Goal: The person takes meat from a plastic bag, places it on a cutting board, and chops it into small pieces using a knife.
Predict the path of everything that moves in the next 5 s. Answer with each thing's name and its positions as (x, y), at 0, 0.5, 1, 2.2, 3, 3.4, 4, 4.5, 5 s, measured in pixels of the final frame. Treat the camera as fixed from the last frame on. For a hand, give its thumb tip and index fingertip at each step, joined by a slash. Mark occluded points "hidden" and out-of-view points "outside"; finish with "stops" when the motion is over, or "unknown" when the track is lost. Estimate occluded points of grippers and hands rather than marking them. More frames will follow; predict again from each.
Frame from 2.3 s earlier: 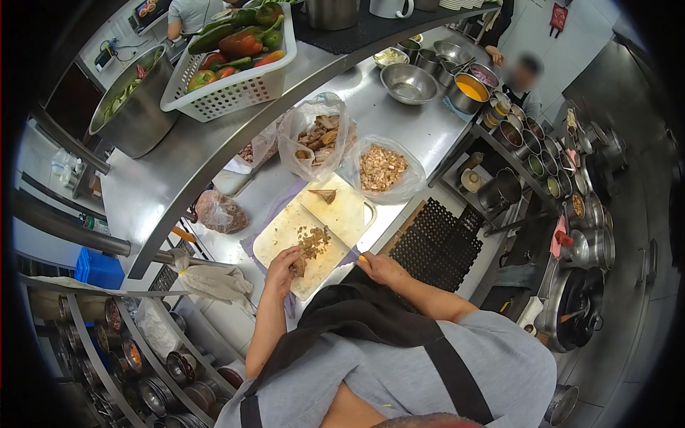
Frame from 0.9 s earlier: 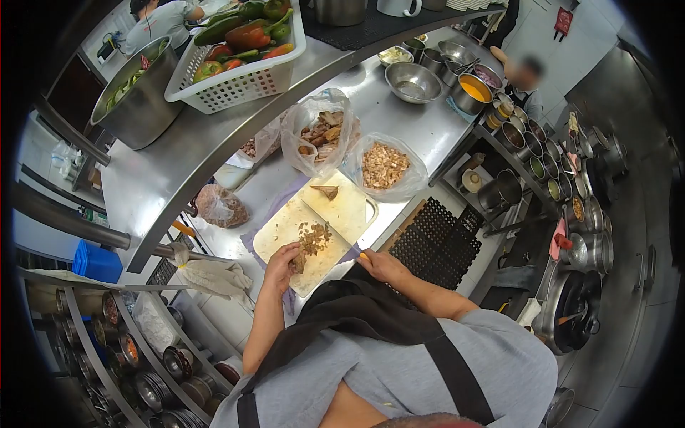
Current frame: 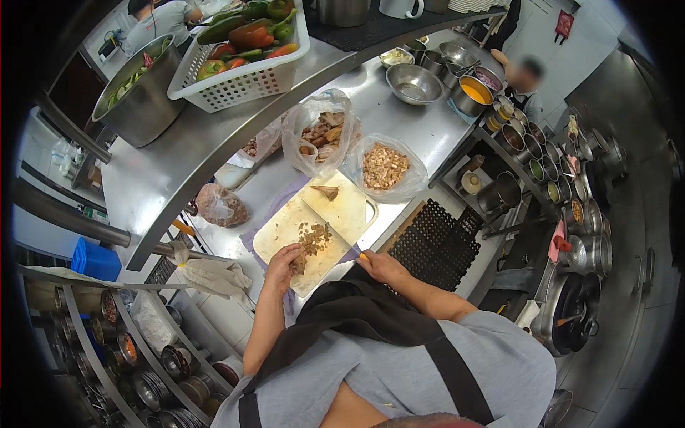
oblong chunk of cooked meat: (299, 263) (299, 263) (299, 263) (293, 248) (293, 247) (294, 249) hidden hidden (279, 261)
small strip of meat: hidden hidden hidden hidden hidden hidden hidden (301, 247) (273, 235)
left hand: (298, 248)/(300, 242) (297, 247)/(300, 242) (297, 247)/(300, 242) (298, 255)/(295, 240) (297, 252)/(293, 237) (298, 254)/(298, 241) (298, 257)/(303, 248) (301, 249)/(301, 242) (268, 235)/(268, 233)

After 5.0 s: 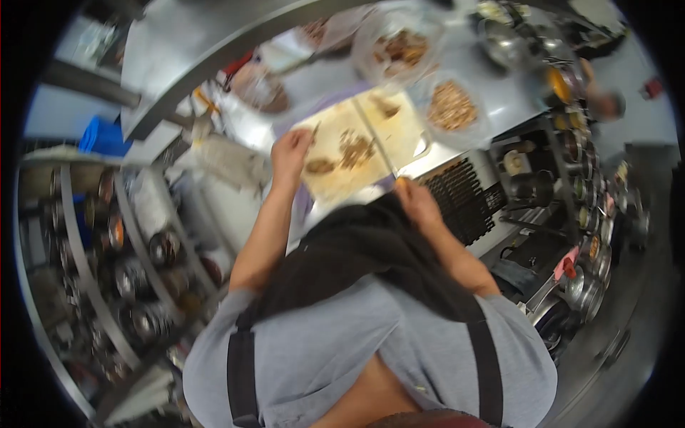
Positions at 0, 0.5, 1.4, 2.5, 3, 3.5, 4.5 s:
long knife with orange handle: (379, 148) (348, 157) (356, 127) (339, 137) (337, 139) (342, 136) (353, 139)
small strip of meat: (315, 133) (311, 140) (357, 151) (350, 157) (350, 159) (349, 159) (355, 153)
left hand: (310, 132)/(310, 130) (308, 138)/(308, 136) (355, 154)/(354, 150) (344, 156)/(344, 155) (345, 159)/(343, 158) (345, 160)/(344, 158) (350, 156)/(347, 151)
right hand: (395, 182)/(399, 181) (375, 185)/(379, 184) (377, 161)/(380, 159) (361, 159)/(365, 158) (360, 165)/(364, 165) (368, 166)/(371, 165) (376, 170)/(381, 169)

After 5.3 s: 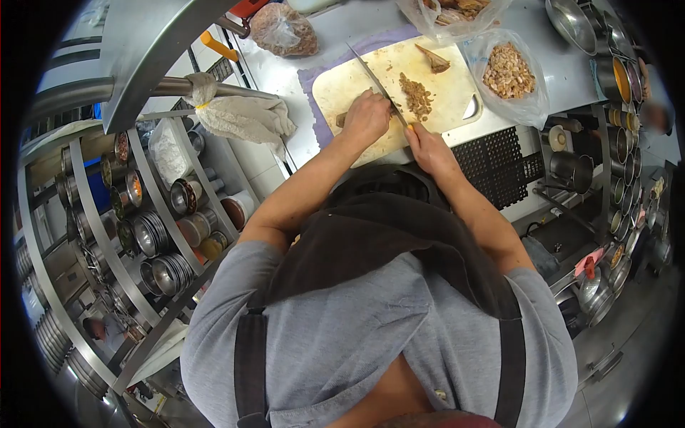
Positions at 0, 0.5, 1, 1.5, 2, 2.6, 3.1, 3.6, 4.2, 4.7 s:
long knife with orange handle: (383, 91) (386, 72) (385, 82) (408, 92) stops
oblong chunk of cooked meat: (344, 120) (344, 120) (344, 120) (371, 128) (374, 115) (369, 110) (373, 116) (372, 119) stops
left hand: (387, 107)/(384, 108) (379, 109)/(382, 104) (355, 94)/(357, 87) (361, 125)/(362, 116) (364, 108)/(361, 96) (354, 108)/(356, 89) (356, 112)/(361, 97) (358, 114)/(363, 100) stops
right hand: (407, 127)/(411, 128) (405, 111)/(411, 113) (411, 123)/(416, 118) (427, 131)/(430, 134) stops

